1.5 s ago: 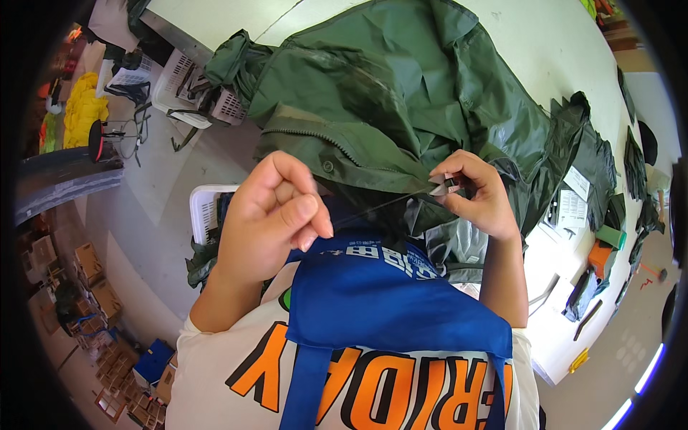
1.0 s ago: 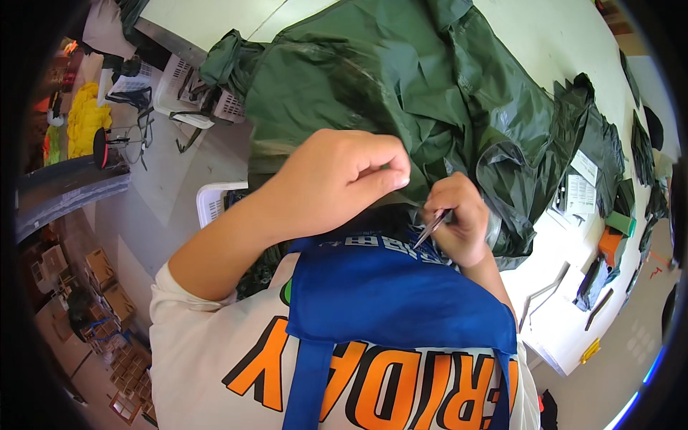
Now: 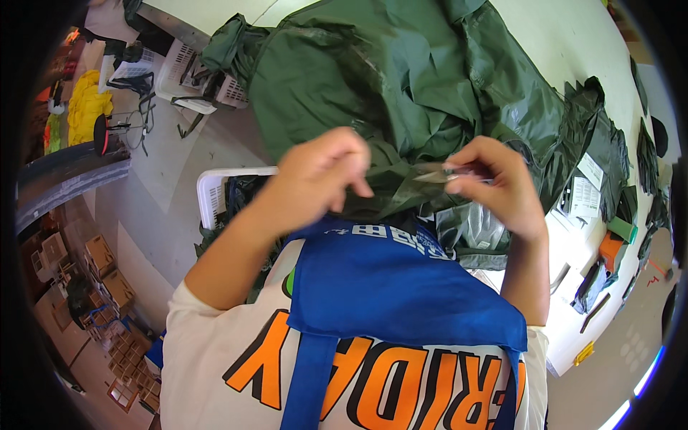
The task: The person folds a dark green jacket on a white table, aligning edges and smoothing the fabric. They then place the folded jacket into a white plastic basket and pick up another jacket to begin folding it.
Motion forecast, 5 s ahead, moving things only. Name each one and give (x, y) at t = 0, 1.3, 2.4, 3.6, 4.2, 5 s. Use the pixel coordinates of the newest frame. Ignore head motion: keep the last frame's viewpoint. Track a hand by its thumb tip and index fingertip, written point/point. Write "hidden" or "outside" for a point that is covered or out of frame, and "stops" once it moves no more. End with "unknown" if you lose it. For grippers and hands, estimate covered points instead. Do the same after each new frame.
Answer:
dark green jacket: (403, 107) (433, 80) (428, 84) (420, 100) (418, 107) (443, 107)
small thread snips: (446, 176) (444, 170) (560, 118) (382, 150) (392, 155) (457, 124)
left hand: (359, 158)/(357, 172) (464, 118)/(463, 86) (378, 92)/(360, 63) (338, 103)/(333, 82) (352, 98)/(350, 98) (406, 100)/(404, 93)
right hand: (452, 182)/(456, 169) (436, 173)/(446, 148) (544, 113)/(540, 103) (375, 155)/(379, 151) (380, 156)/(381, 152) (434, 122)/(460, 97)

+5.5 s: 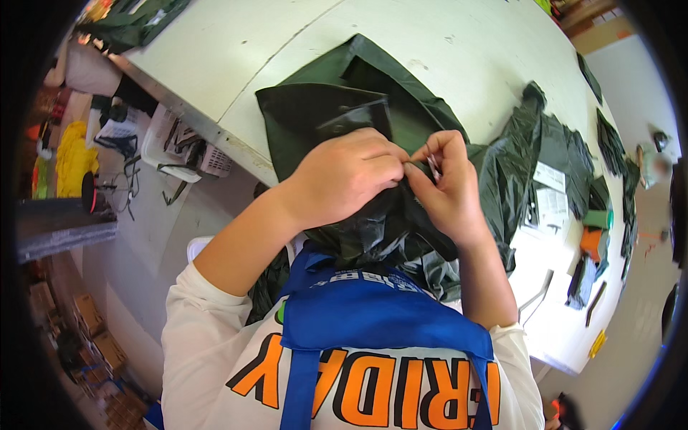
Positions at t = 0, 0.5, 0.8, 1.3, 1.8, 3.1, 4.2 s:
dark green jacket: (403, 172) (468, 189) (450, 190) (455, 198) (427, 180) (482, 217) (496, 220)
small thread snips: (433, 167) (425, 175) (470, 212) (507, 247) (525, 266) stops
left hand: (389, 182)/(392, 175) (404, 193)/(406, 176) (316, 112)/(328, 101) (300, 3)/(295, 10) (321, 10)/(317, 17) (509, 235)/(521, 217) (511, 256)/(520, 253)
right hand: (411, 168)/(428, 153) (420, 185)/(438, 165) (522, 210)/(527, 213) (548, 256)/(558, 243) (454, 251)/(466, 242) (511, 291)/(520, 289) (522, 279)/(518, 266)

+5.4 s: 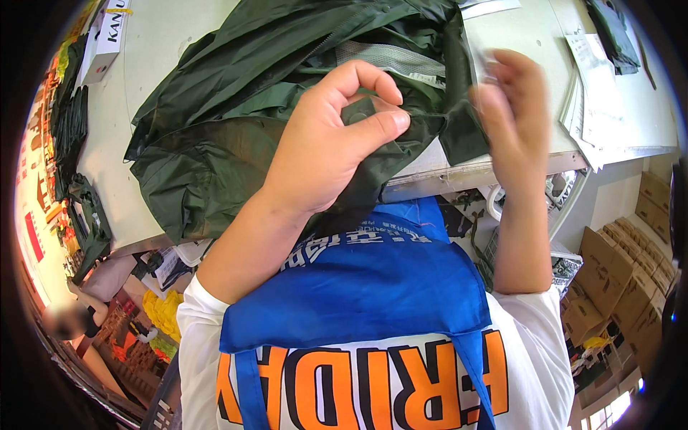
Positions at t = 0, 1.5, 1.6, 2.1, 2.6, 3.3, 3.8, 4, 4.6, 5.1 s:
dark green jacket: (285, 113) (246, 132) (261, 123) (252, 128) (188, 153) (153, 181) (232, 143) (253, 140) (290, 132) (295, 130)
left hand: (403, 123)/(394, 101) (178, 136)/(157, 123) (159, 159)/(142, 144) (167, 173)/(164, 175) (127, 172)/(130, 169) (63, 230)/(69, 215) (95, 185)/(101, 194) (142, 165)/(129, 172) (300, 129)/(295, 126) (267, 143)/(261, 129)
right hand: (477, 100)/(489, 77) (431, 69)/(430, 32) (364, 121)/(344, 83) (311, 148)/(287, 122) (176, 181)/(174, 171) (138, 187)/(160, 185) (459, 101)/(487, 123) (417, 93)/(435, 86) (427, 116)/(432, 110) (471, 79)/(477, 74)

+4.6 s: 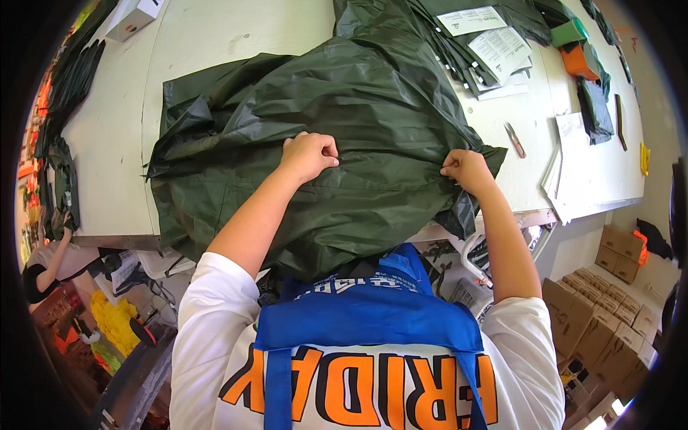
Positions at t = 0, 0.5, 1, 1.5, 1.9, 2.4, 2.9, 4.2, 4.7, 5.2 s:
dark green jacket: (323, 161) (326, 161) (308, 165) (283, 173) (281, 173) (293, 164) (311, 158) (191, 222) (502, 103) hidden
left hand: (335, 161)/(330, 157) (301, 167)/(296, 151) (193, 195)/(191, 188) (192, 197)/(194, 184) (193, 200)/(194, 192) (200, 208)/(193, 190) (233, 237)/(234, 221) unknown
right hand: (444, 172)/(448, 168) (481, 146)/(486, 143) (290, 171)/(289, 162) (294, 163)/(301, 158) (297, 161)/(305, 155) (299, 174)/(302, 160) (445, 41)/(464, 43) (657, 191)/(649, 166) unknown

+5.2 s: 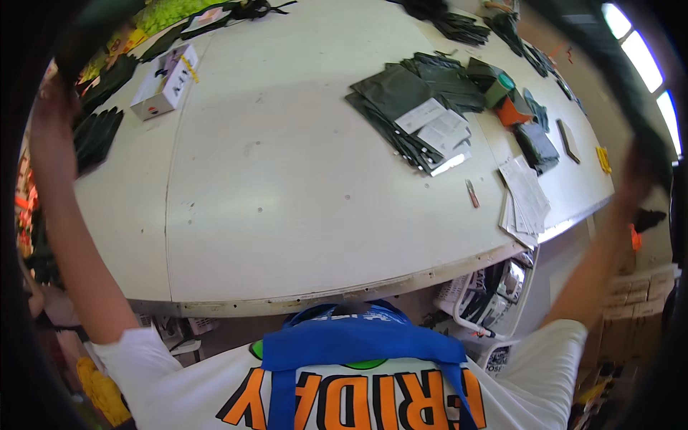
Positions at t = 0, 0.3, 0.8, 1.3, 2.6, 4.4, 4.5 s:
dark green jacket: (607, 70) (327, 123) (313, 194) (306, 202) (275, 227) (293, 221) (292, 222)
left hand: (91, 95)/(98, 89) (177, 214)/(181, 212) (337, 273)/(346, 259) (347, 278)/(349, 272) (223, 207)/(229, 204) (221, 286)/(218, 288) (212, 286)/(212, 287)
right hand: (643, 147)/(653, 155) (478, 203)/(483, 201) (446, 315)/(448, 311) (344, 253)/(335, 227) (270, 207)/(271, 211) (368, 304)/(357, 263) (368, 305)/(357, 264)

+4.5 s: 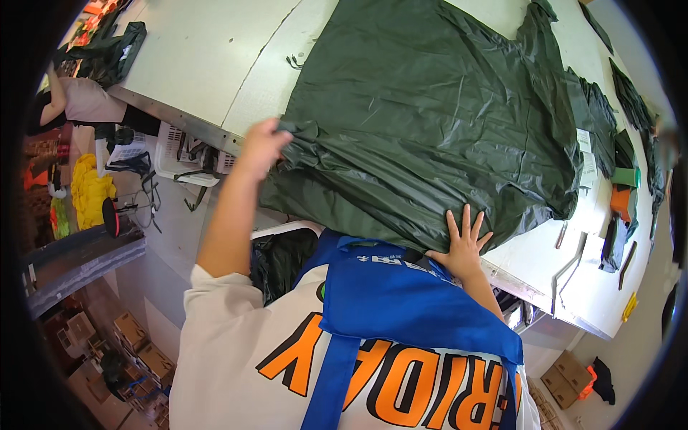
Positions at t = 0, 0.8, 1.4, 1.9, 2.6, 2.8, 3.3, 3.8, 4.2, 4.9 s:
dark green jacket: (430, 129) (424, 136) (424, 139) (425, 126) (453, 137) (432, 148) (458, 140) (445, 150) (468, 121) (469, 127)
left hand: (291, 135)/(288, 135) (272, 171)/(268, 165) (280, 206)/(288, 195) (290, 89)/(287, 90) (269, 116)/(265, 127) (267, 118)/(258, 128) (272, 118)/(264, 125) (433, 66)/(436, 55) (477, 75)/(474, 74) (475, 71)/(471, 71)

